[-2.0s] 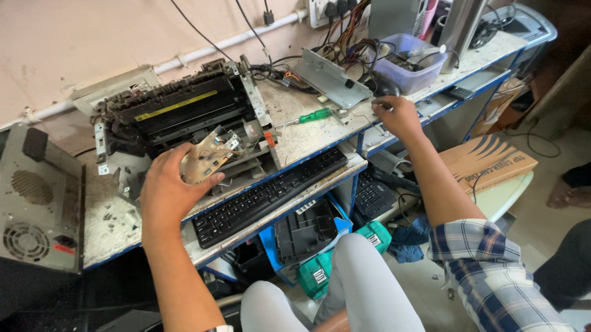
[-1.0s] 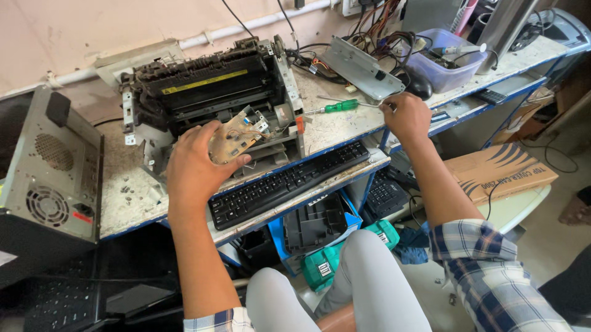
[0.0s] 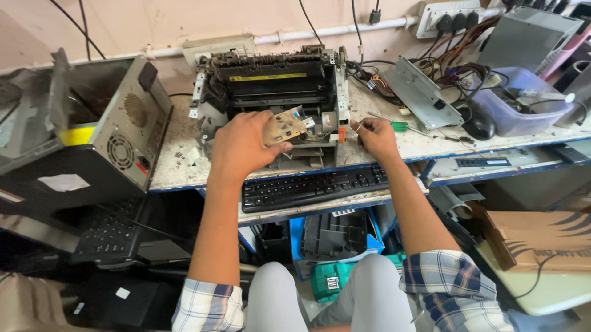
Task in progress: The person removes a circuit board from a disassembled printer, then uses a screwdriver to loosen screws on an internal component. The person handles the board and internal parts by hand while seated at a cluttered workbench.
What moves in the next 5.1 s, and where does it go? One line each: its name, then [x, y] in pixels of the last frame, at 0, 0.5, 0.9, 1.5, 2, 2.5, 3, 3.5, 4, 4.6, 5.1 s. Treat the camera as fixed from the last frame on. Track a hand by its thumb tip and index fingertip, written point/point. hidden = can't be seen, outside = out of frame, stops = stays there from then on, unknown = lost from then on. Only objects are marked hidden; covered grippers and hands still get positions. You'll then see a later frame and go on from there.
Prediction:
tan circuit board: [280, 128] [263, 120] [262, 114] [264, 124] [264, 125] [261, 125] [259, 129] [263, 130] stops
small thin metal tool: [356, 129] [360, 128] [360, 128] [359, 128] [360, 128] [369, 96] [291, 111] [292, 119] hidden hidden hidden
left hand: [289, 149]/[269, 116] [284, 139]/[277, 101] [279, 137]/[277, 98] [286, 127]/[277, 111] [281, 140]/[272, 110] [282, 136]/[272, 115] [281, 136]/[268, 117] [283, 139]/[269, 118] stops
right hand: [352, 122]/[358, 138] [359, 121]/[359, 134] [358, 122]/[359, 135] [359, 121]/[360, 134] [359, 121]/[359, 134] [364, 101]/[365, 98] [301, 110]/[287, 107] [300, 115]/[288, 115] stops

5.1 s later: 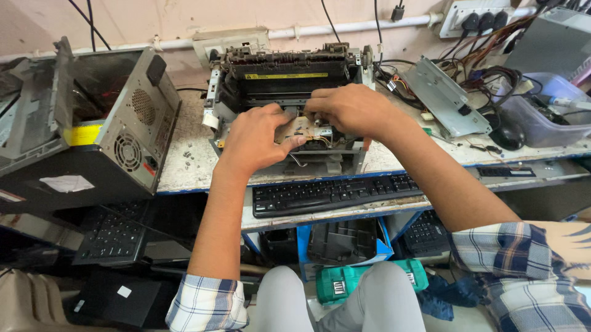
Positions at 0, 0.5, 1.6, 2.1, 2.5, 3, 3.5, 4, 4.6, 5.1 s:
tan circuit board: [282, 132] [281, 131] [279, 133] [281, 133] [283, 134] [281, 131] [287, 128] [292, 121] [276, 133] [292, 128]
left hand: [305, 142]/[292, 120] [303, 143]/[290, 121] [302, 144]/[288, 122] [303, 145]/[288, 123] [305, 147]/[290, 125] [304, 147]/[291, 122] [306, 151]/[294, 116] [311, 139]/[293, 112] [291, 147]/[304, 110] [288, 150]/[289, 107]
right hand: [323, 119]/[311, 113] [326, 111]/[313, 103] [319, 119]/[310, 120] [335, 121]/[312, 116] [335, 127]/[312, 116] [325, 114]/[316, 109] [319, 89]/[323, 86] [324, 90]/[327, 85] [317, 97]/[324, 94] [337, 145]/[350, 124]

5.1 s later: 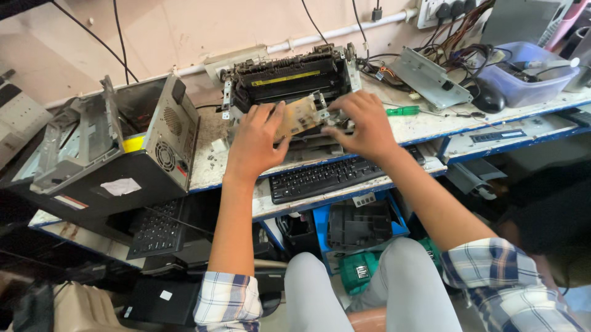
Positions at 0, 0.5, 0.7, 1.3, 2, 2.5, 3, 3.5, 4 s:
tan circuit board: [288, 120] [292, 133] [293, 134] [321, 158] [352, 175] [380, 157] [366, 130] [369, 133] [369, 137]
left hand: [288, 139]/[283, 104] [295, 151]/[277, 119] [299, 154]/[279, 123] [338, 172]/[301, 156] [349, 183]/[342, 172] [376, 171]/[357, 155] [380, 158]/[367, 145] [207, 140]/[204, 141] [218, 131]/[210, 131]
right hand: [326, 129]/[333, 109] [347, 134]/[349, 126] [360, 150]/[354, 146] [360, 168]/[369, 145] [386, 154]/[378, 151] [457, 173]/[428, 163] [396, 120]/[389, 121] [389, 124]/[393, 137] [381, 134]/[389, 143]

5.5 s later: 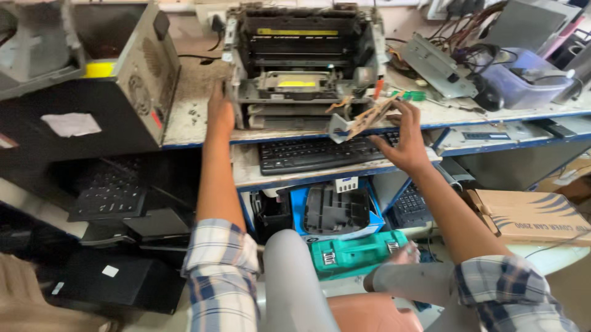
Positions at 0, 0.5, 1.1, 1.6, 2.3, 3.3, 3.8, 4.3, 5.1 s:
tan circuit board: [368, 117] [382, 111] [382, 107] [393, 107] [387, 113] [382, 107] [391, 115] stops
green-handled screwdriver: [404, 95] [404, 95] [404, 95] [404, 95] [404, 95] [404, 95] [404, 95] [404, 95] [459, 42]
disassembled printer: [303, 65] [308, 63] [310, 71] [288, 66] [314, 73] [310, 68] stops
left hand: [227, 83]/[221, 73] [233, 80]/[228, 68] [217, 85]/[212, 77] [201, 91]/[205, 84] [239, 114]/[232, 104] [229, 103]/[223, 92] [229, 93]/[230, 89] [230, 92]/[229, 85] [230, 90]/[231, 92]
right hand: [371, 137]/[395, 98] [419, 90]/[419, 90] [403, 70]/[403, 77] [390, 100]/[398, 94] [404, 95]/[404, 101] [408, 90]/[401, 97] [406, 60]/[415, 74] [449, 93]/[454, 82] [466, 35]/[468, 21]

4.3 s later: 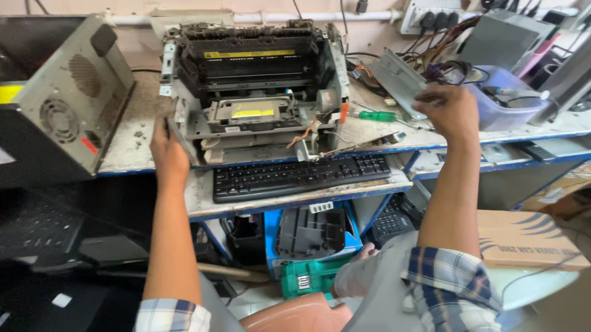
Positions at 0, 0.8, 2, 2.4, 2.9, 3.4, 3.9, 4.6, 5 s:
green-handled screwdriver: [368, 115] [423, 57] [326, 63] [313, 67] [321, 71] [316, 61] [309, 91] [309, 69] [307, 66]
left hand: [173, 120]/[176, 111] [174, 117]/[178, 118] [182, 129]/[177, 114] [179, 131]/[172, 120] [271, 101]/[262, 86] [269, 85]/[267, 91] [272, 86]/[269, 86] [269, 85]/[267, 87] [268, 84]/[266, 88]
right hand: [416, 108]/[420, 95] [424, 48]/[425, 34] [342, 19]/outside [317, 24]/[333, 4] [319, 37]/[333, 19] [311, 42]/[318, 5] [279, 108]/[269, 114] [312, 66]/[286, 75] [310, 68]/[311, 34]

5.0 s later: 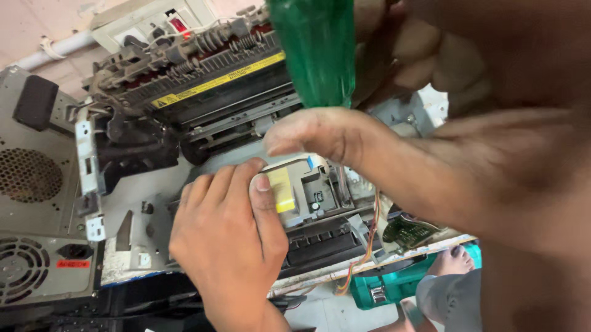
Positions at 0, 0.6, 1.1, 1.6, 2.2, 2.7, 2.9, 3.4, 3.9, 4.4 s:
green-handled screwdriver: [323, 78] [308, 110] [320, 215] [290, 98] [327, 116] [351, 127] [316, 98] [342, 99] [313, 168] hidden
left hand: [258, 176]/[260, 165] [256, 182]/[257, 179] [261, 189]/[257, 190] [252, 176]/[250, 179] [259, 171]/[258, 174] [257, 200]/[253, 169] [323, 175]/[329, 154] [325, 175]/[332, 152] [342, 189]/[341, 172] [346, 194]/[342, 175]
right hand: [331, 151]/[316, 65] [276, 130]/[258, 21] [260, 119]/[256, 94] outside/[334, 105] [314, 10]/[321, 47] outside/[363, 29] outside/[309, 30] [362, 44]/[352, 83] [384, 53]/[324, 107] [294, 78]/[287, 68]

